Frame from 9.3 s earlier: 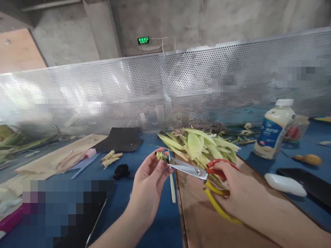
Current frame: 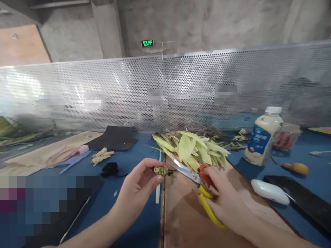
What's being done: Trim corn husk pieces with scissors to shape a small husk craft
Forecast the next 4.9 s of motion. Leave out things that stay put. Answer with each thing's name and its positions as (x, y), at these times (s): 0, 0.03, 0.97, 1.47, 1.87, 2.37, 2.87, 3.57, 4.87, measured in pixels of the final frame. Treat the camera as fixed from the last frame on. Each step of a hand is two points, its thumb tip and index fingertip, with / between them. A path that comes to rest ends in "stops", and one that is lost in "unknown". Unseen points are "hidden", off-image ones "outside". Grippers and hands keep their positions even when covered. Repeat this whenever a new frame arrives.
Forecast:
small woven corn husk craft: (161, 171) (161, 171) (156, 168) (156, 169) (155, 168) (154, 166) (153, 163) stops
left hand: (160, 174)/(163, 167) (161, 174)/(163, 167) (157, 171)/(159, 163) (157, 172)/(159, 165) (154, 170)/(158, 163) (152, 166)/(154, 157) (150, 166)/(153, 157) stops

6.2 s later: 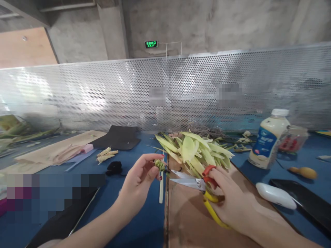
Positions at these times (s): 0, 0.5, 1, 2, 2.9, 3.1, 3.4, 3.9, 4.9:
left hand: (156, 166)/(161, 159) (157, 168)/(163, 161) (158, 168)/(163, 162) (158, 168)/(162, 162) (155, 164)/(160, 158) (155, 165)/(160, 158) (154, 164)/(160, 158) (155, 164)/(161, 158) (160, 169)/(167, 165)
right hand: (212, 193)/(213, 189) (210, 194)/(209, 189) (211, 193)/(211, 189) (209, 193)/(211, 189) (211, 189)/(215, 187) (209, 189)/(211, 185) (209, 190)/(209, 185) (209, 191)/(211, 188) (212, 194)/(207, 184)

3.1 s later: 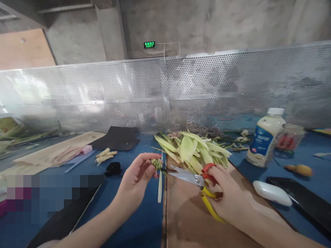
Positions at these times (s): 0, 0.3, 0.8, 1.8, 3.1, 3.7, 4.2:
red and yellow handled scissors: (201, 181) (201, 182) (201, 184) (200, 191) (199, 190) (200, 188) (201, 184)
small woven corn husk craft: (157, 164) (157, 164) (157, 164) (161, 169) stops
left hand: (153, 165)/(158, 158) (152, 164)/(158, 158) (153, 163)/(159, 157) (158, 169)/(165, 164) (159, 171)/(167, 166) (159, 171)/(167, 166) (158, 174)/(162, 167)

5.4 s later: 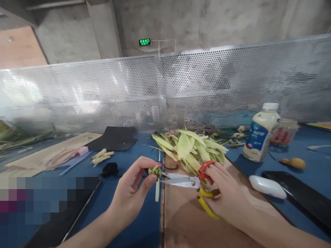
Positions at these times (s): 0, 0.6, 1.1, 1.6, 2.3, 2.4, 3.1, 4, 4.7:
left hand: (154, 174)/(158, 169) (153, 176)/(157, 172) (154, 175)/(157, 172) (154, 177)/(158, 174) (155, 177)/(158, 174) (155, 178)/(158, 174) (158, 177)/(159, 173) (162, 176)/(161, 172) (162, 174)/(161, 171)

